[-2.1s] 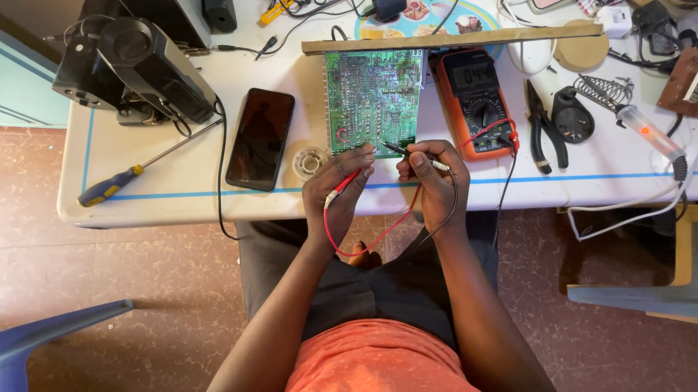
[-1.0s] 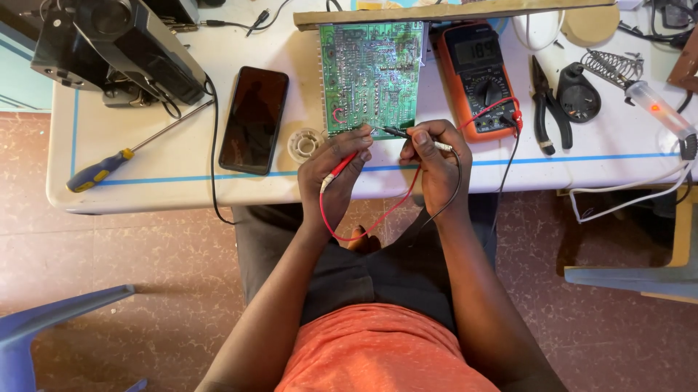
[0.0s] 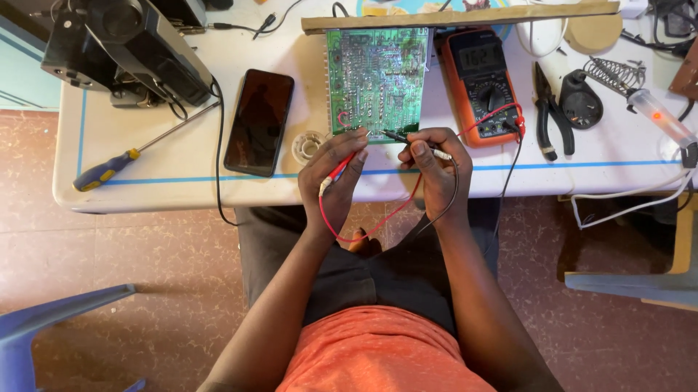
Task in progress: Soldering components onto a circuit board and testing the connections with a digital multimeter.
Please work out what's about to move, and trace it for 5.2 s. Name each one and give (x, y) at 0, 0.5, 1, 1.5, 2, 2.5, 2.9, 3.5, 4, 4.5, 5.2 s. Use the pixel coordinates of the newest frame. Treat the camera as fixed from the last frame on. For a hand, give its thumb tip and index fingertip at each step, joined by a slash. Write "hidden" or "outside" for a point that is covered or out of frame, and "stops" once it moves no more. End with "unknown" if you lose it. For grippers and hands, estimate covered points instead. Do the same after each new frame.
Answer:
red multimeter probe: (340, 168) (337, 169) (337, 170) (331, 166) (331, 169) (331, 170) (324, 167) (325, 158) (334, 171) (349, 163) (350, 164)
black multimeter probe: (418, 145) (410, 144) (411, 144) (411, 148) (432, 169) (445, 162) (441, 179) (439, 166) (437, 158) (443, 155) (422, 132)
left hand: (368, 152)/(367, 142) (365, 152)/(367, 144) (366, 153)/(368, 146) (359, 149)/(358, 140) (358, 153)/(357, 141) (358, 153)/(359, 146) (351, 154)/(354, 146) (352, 153)/(352, 147) (366, 165)/(361, 156) (373, 148)/(375, 139) (372, 149)/(377, 140)
right hand: (417, 140)/(411, 136) (408, 144)/(404, 139) (412, 144)/(403, 138) (411, 147)/(402, 142) (446, 142)/(432, 173) (461, 134)/(436, 154) (452, 141)/(433, 172) (452, 138)/(429, 159) (444, 142)/(424, 150) (422, 153)/(429, 148) (402, 125)/(415, 124)

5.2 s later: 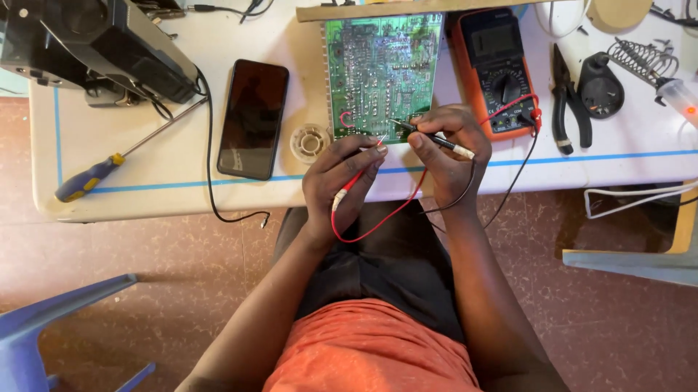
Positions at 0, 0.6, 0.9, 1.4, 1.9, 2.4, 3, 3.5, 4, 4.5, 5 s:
left hand: (380, 160)/(385, 151) (382, 164)/(385, 157) (381, 162)/(386, 155) (380, 159)/(386, 154) (381, 161)/(387, 155) (381, 161)/(385, 155) (381, 161)/(386, 155) (380, 160)/(385, 154) (384, 146)/(384, 142) (386, 148)/(387, 144) (389, 152)/(387, 145)
right hand: (412, 132)/(426, 129) (410, 137)/(424, 133) (411, 135)/(423, 131) (406, 138)/(419, 133) (411, 139)/(424, 136) (411, 139)/(424, 137) (410, 140)/(423, 138) (412, 143)/(424, 141) stops

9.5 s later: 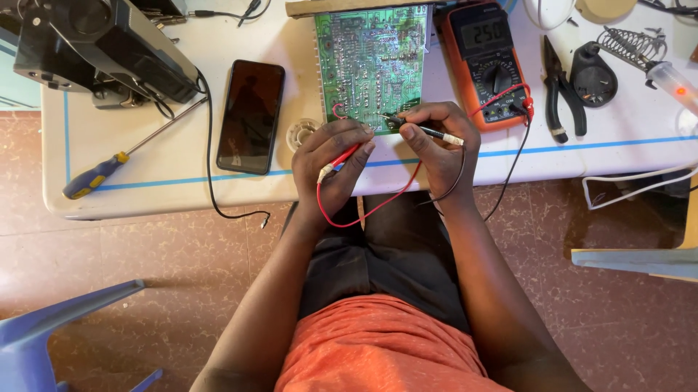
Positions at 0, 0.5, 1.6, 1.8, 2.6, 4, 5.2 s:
left hand: (375, 144)/(371, 137) (374, 143)/(372, 138) (374, 143)/(372, 138) (374, 143)/(372, 138) (372, 140)/(371, 135) (372, 139)/(375, 135) (362, 135)/(359, 123)

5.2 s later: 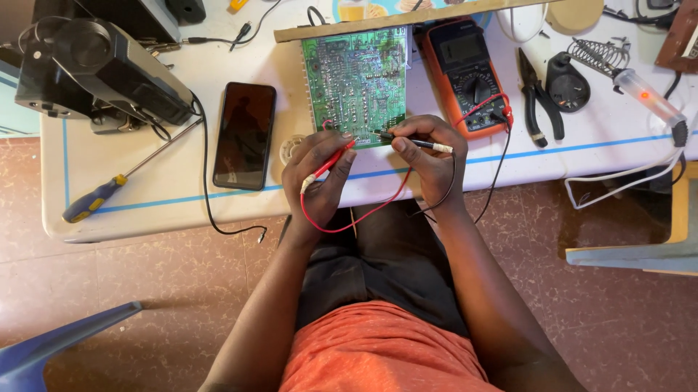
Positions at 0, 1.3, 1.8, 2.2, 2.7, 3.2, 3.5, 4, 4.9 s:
red multimeter probe: (329, 163) (330, 171) (331, 172) (331, 172) (326, 171) (328, 159) (336, 156) (338, 158) (343, 159)
black multimeter probe: (416, 142) (409, 143) (409, 144) (411, 144) (439, 130) (435, 131) (412, 143) (423, 144) (415, 145)
left hand: (353, 150)/(349, 140) (357, 156)/(356, 152) (358, 157)/(358, 154) (358, 159)/(357, 155) (356, 158)/(350, 153) (357, 138)/(349, 131) (365, 137)/(360, 132) (366, 140)/(361, 137) (370, 141)/(368, 135)
right hand: (394, 138)/(401, 134) (381, 143)/(391, 135) (381, 143)/(389, 136) (384, 143)/(391, 135) (436, 118)/(429, 114) (417, 125)/(425, 118) (389, 141)/(400, 132) (401, 136)/(408, 132) (392, 141)/(400, 135)

